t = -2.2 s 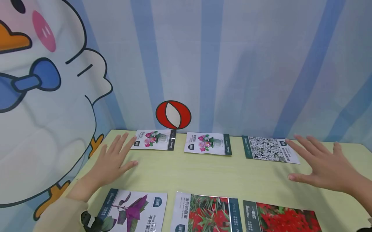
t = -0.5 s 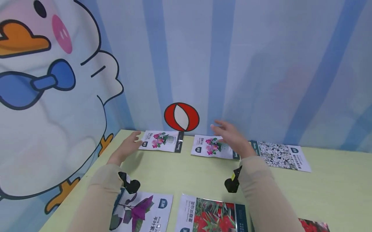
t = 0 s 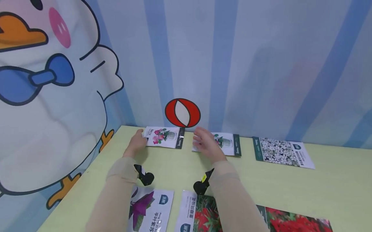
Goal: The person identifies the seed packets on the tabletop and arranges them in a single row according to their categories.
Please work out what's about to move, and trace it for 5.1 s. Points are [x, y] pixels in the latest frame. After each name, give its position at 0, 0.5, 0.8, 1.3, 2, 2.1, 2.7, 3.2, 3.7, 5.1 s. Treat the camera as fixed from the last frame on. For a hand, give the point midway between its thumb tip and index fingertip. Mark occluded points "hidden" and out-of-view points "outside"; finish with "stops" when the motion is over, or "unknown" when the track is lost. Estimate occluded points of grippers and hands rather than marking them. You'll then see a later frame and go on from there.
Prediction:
pink lotus seed packet: [164, 137] [164, 137] [163, 138] [161, 139] [159, 139] [160, 139] [156, 140] [155, 141] [145, 152] [140, 162]
left hand: [147, 133] [146, 134] [146, 134] [146, 136] [142, 133] [142, 132] [146, 128] [150, 134] [142, 143] [134, 152]
right hand: [196, 128] [188, 133] [186, 134] [187, 135] [180, 136] [179, 136] [171, 144] [162, 147] [160, 158] [157, 165]

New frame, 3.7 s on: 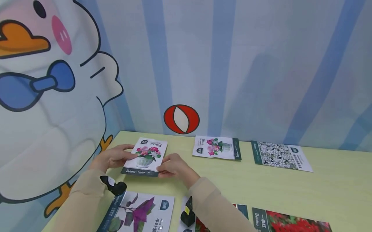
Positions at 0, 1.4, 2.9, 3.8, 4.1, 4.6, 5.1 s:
pink lotus seed packet: [146, 157] [141, 167] [137, 164] stops
left hand: [141, 148] [133, 157] [165, 136] [188, 141] [191, 141] [194, 142] [196, 145]
right hand: [160, 163] [157, 170] [183, 145] [215, 140] [228, 139] [235, 141] [237, 142]

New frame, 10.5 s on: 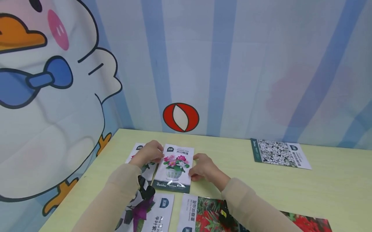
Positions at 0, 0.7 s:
left hand: [165, 150] [167, 140]
right hand: [190, 162] [199, 155]

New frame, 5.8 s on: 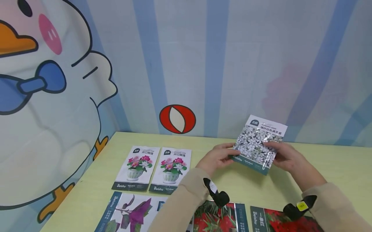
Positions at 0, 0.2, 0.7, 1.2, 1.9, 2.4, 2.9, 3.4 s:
white flower seed packet: [259, 144] [250, 152] [228, 165] [218, 171] [212, 172] stops
left hand: [234, 145] [229, 146] [211, 142] [203, 145] [198, 147] [197, 147] [196, 146] [192, 146]

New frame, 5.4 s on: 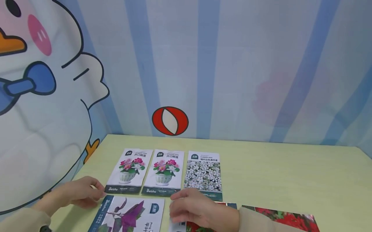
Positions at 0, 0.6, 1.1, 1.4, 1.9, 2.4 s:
purple leaf seed packet: [128, 217] [128, 217] [126, 217] [132, 215] [142, 209] [156, 207]
left hand: [111, 189] [113, 194] [115, 194] [124, 188] [149, 174] [160, 171]
right hand: [171, 197] [168, 202] [163, 202] [160, 203] [155, 211] [161, 207]

